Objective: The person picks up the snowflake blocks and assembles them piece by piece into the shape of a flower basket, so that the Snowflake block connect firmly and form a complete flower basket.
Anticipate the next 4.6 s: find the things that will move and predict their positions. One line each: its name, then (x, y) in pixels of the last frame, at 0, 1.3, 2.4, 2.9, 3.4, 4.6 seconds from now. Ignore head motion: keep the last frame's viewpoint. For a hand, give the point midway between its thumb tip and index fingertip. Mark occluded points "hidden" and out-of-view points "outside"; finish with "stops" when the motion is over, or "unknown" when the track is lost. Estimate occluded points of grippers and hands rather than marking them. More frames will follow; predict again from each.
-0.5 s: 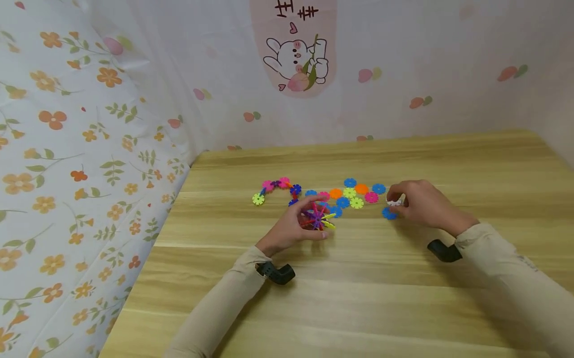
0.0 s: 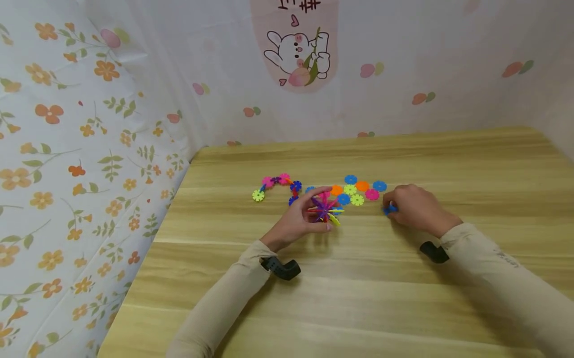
blue snowflake block: (390, 210) (381, 207) (355, 195) (353, 196) (350, 197) (342, 215)
left hand: (336, 207) (330, 195) (340, 195) (342, 195) (342, 196) (336, 200)
right hand: (392, 215) (386, 207) (358, 193) (356, 193) (354, 195) (397, 196)

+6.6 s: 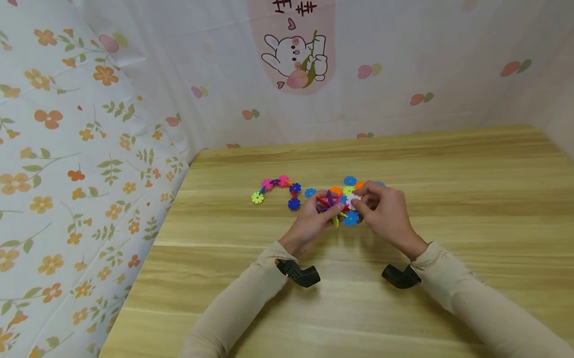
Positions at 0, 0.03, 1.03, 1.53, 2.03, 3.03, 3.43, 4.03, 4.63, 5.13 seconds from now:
multicolored snowflake block basket assembly: (333, 209) (333, 209) (324, 213) (328, 218) (326, 219) (328, 211) (329, 207) (332, 206) (318, 209) (325, 211)
blue snowflake block: (352, 219) (352, 219) (338, 227) (342, 235) (337, 235) (333, 222) (333, 221) (342, 221) (323, 228) (326, 229)
white snowflake block: (352, 202) (353, 202) (345, 212) (350, 222) (346, 222) (343, 209) (345, 207) (350, 207) (333, 216) (339, 220)
pink snowflake block: (370, 194) (370, 194) (370, 194) (366, 197) (366, 195) (362, 187) (347, 188) (345, 193) (335, 202) (342, 206)
left hand: (343, 200) (343, 200) (336, 206) (340, 211) (338, 212) (334, 200) (336, 198) (340, 200) (326, 205) (335, 204)
right hand: (356, 200) (356, 200) (375, 196) (375, 195) (372, 197) (363, 189) (348, 187) (348, 191) (364, 184) (385, 190)

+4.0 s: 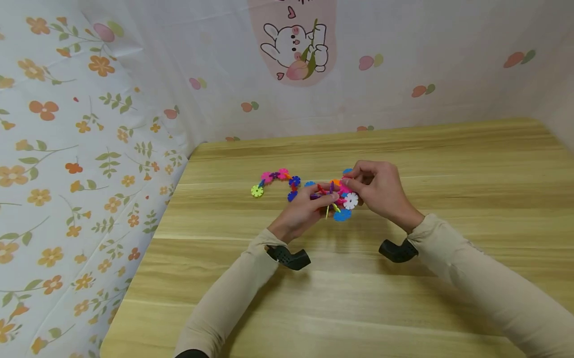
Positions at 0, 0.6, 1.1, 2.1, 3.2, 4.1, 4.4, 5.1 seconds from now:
multicolored snowflake block basket assembly: (332, 200) (318, 203) (325, 205) (328, 204) (335, 205) (327, 195) (323, 199) (327, 200)
blue snowflake block: (342, 215) (324, 221) (326, 223) (318, 219) (327, 220) (315, 209) stops
white snowflake block: (351, 201) (334, 209) (339, 214) (334, 215) (342, 219) (328, 210) (322, 213) (322, 216)
pink snowflake block: (345, 186) (335, 195) (342, 200) (344, 204) (352, 209) (341, 205) (336, 209) (336, 214)
blue snowflake block: (382, 183) (382, 183) (384, 185) (363, 183) (349, 191) (345, 191) (341, 195) (344, 200)
left hand: (340, 193) (326, 199) (335, 198) (333, 196) (345, 198) (335, 186) (333, 193) (337, 194)
right hand: (348, 184) (365, 177) (385, 184) (366, 182) (352, 192) (349, 187) (362, 178) (368, 174)

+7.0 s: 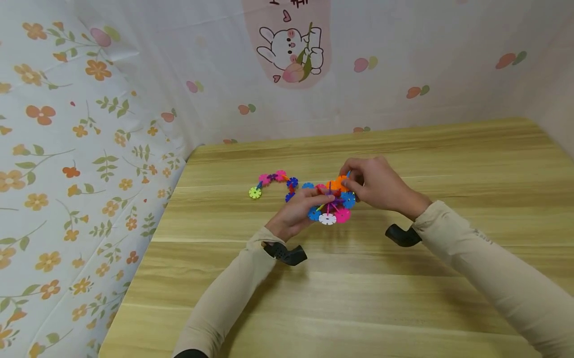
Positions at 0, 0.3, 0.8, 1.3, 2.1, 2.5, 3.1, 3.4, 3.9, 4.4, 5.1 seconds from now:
multicolored snowflake block basket assembly: (330, 203) (331, 202) (328, 193) (318, 195) (319, 200) (318, 199) (322, 201) (324, 202) (326, 203) (330, 202) (331, 208)
blue snowflake block: (314, 214) (316, 214) (309, 195) (294, 184) (299, 191) (299, 189) (304, 191) (305, 191) (307, 191) (312, 191) (313, 195)
white snowflake block: (327, 219) (329, 217) (319, 203) (302, 202) (304, 208) (305, 205) (308, 209) hidden hidden hidden hidden
pink snowflake block: (342, 215) (344, 214) (333, 206) (311, 210) (311, 215) (310, 212) (314, 215) (315, 216) (317, 216) (323, 216) (323, 222)
blue snowflake block: (348, 200) (349, 200) (344, 197) (328, 205) (325, 212) (325, 209) (328, 213) (329, 213) (331, 214) (337, 214) (338, 220)
orange snowflake block: (342, 183) (340, 184) (340, 183) (334, 191) (336, 201) (335, 197) (339, 202) (340, 202) (344, 204) (347, 203) (348, 208)
yellow-green snowflake block: hidden hidden hidden hidden (351, 193) (355, 196) (348, 182) (345, 184) (342, 189) (344, 188) (346, 193)
left hand: (335, 197) (338, 197) (325, 182) (319, 181) (324, 188) (325, 185) (331, 189) (333, 189) (335, 190) (337, 192) (338, 198)
right hand: (346, 182) (346, 183) (348, 179) (342, 185) (355, 195) (359, 196) (352, 181) (347, 186) (346, 189) (350, 191) (353, 195)

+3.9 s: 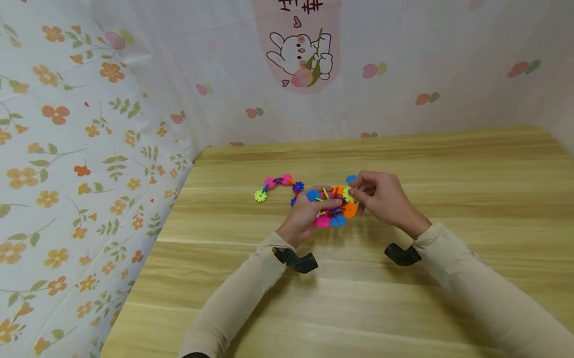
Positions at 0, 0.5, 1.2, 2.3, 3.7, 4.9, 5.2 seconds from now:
blue snowflake block: (313, 196) (318, 195) (319, 200) (322, 185) (321, 187) (331, 188) (331, 188)
pink snowflake block: (323, 221) (329, 221) (329, 227) (319, 208) hidden hidden hidden
blue snowflake block: (337, 220) (343, 219) (344, 226) (329, 213) (320, 218) stops
orange snowflake block: (350, 210) (353, 209) (355, 214) (344, 208) (335, 217) (338, 223) (338, 223)
yellow-green snowflake block: (349, 194) (351, 194) (353, 198) (353, 192) (346, 207) (352, 215) (352, 216)
blue snowflake block: (351, 179) (351, 179) (351, 179) (351, 179) (363, 181) (347, 186) (347, 187)
left hand: (341, 195) (344, 197) (345, 204) (330, 187) (334, 193) (345, 196) (345, 195)
right hand: (353, 194) (356, 196) (359, 201) (353, 191) (362, 181) (349, 184) (349, 186)

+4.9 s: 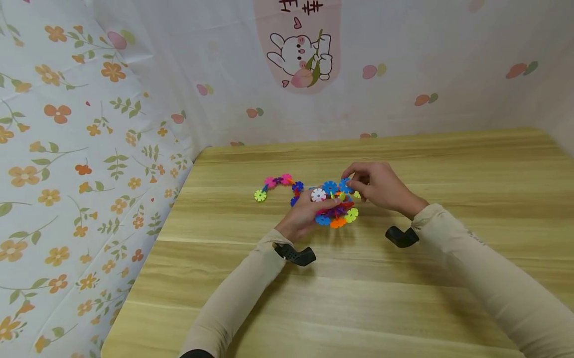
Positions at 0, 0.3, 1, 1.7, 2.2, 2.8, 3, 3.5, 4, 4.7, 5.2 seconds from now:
multicolored snowflake block basket assembly: (335, 208) (336, 208) (332, 210) (328, 209) (329, 209) (328, 207) (327, 204) (329, 205) (331, 207) (329, 205) (339, 180)
blue snowflake block: (330, 188) (330, 188) (328, 190) (321, 190) (322, 190) (320, 188) (318, 187) (320, 188) (321, 189) (318, 187) (337, 162)
white snowflake block: (318, 195) (318, 195) (316, 197) (310, 196) (312, 195) (309, 195) (308, 193) (311, 194) (312, 197) (309, 194) (325, 170)
pink snowflake block: hidden hidden hidden hidden hidden hidden hidden hidden hidden (312, 212) (321, 183)
blue snowflake block: (323, 221) (323, 221) (320, 223) (315, 222) (316, 221) (316, 220) (317, 218) (319, 217) (322, 221) (319, 218) (329, 194)
orange snowflake block: (337, 223) (337, 223) (334, 226) (330, 223) (331, 223) (330, 220) (331, 217) (333, 218) (336, 220) (334, 220) (344, 195)
yellow-green snowflake block: (352, 215) (351, 216) (348, 221) (343, 215) (344, 216) (342, 212) (342, 209) (344, 209) (346, 211) (343, 211) (355, 188)
blue snowflake block: (346, 186) (346, 187) (342, 193) (335, 190) (336, 190) (333, 188) (332, 187) (333, 187) (334, 188) (332, 187) (352, 163)
yellow-green snowflake block: (356, 195) (356, 195) (358, 194) (359, 193) (360, 191) (353, 191) (350, 191) (346, 193) (345, 195) (341, 195) (360, 173)
left hand: (344, 195) (344, 195) (342, 198) (336, 197) (338, 197) (337, 196) (336, 194) (337, 193) (333, 193) (329, 191) (322, 187)
right hand: (349, 184) (348, 185) (343, 191) (363, 192) (364, 192) (358, 190) (355, 190) (350, 192) (348, 195) (347, 198) (361, 178)

